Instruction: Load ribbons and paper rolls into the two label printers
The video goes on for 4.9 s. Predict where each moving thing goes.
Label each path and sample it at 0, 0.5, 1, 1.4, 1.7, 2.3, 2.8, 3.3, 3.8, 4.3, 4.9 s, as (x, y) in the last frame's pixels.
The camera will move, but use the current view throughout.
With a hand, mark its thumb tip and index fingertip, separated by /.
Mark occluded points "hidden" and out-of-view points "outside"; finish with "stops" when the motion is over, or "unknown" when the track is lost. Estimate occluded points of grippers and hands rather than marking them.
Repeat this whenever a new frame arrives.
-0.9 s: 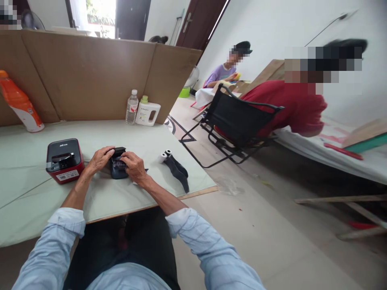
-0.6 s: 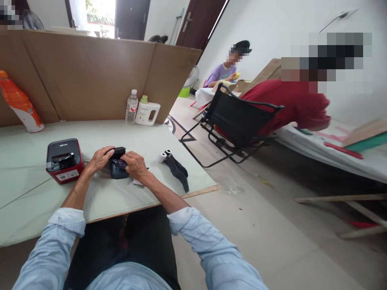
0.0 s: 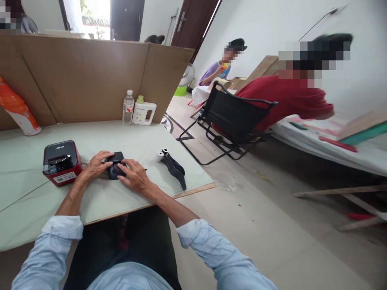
small dark portable label printer: (115, 166) (116, 164) (115, 164) (115, 163) (114, 163) (115, 163) (119, 148) (133, 145) (132, 149) stops
white and black ribbon cartridge: (139, 173) (141, 169) (147, 163) stops
left hand: (112, 162)/(114, 155) (115, 179)/(113, 156) (116, 178)/(113, 155) (115, 178)/(113, 157) (115, 178)/(112, 157) (114, 178)/(111, 151) (119, 161)/(115, 138) (132, 155)/(131, 134) (142, 168)/(141, 160) (134, 164)/(135, 155) (67, 179)/(55, 168)
right hand: (119, 175)/(117, 164) (137, 171)/(134, 163) (129, 167)/(125, 154) (118, 178)/(119, 156) (117, 177)/(118, 155) (116, 178)/(120, 155) (120, 167)/(123, 157) (120, 170)/(122, 170) (119, 175)/(118, 171) (122, 177)/(120, 175) (69, 184)/(70, 159)

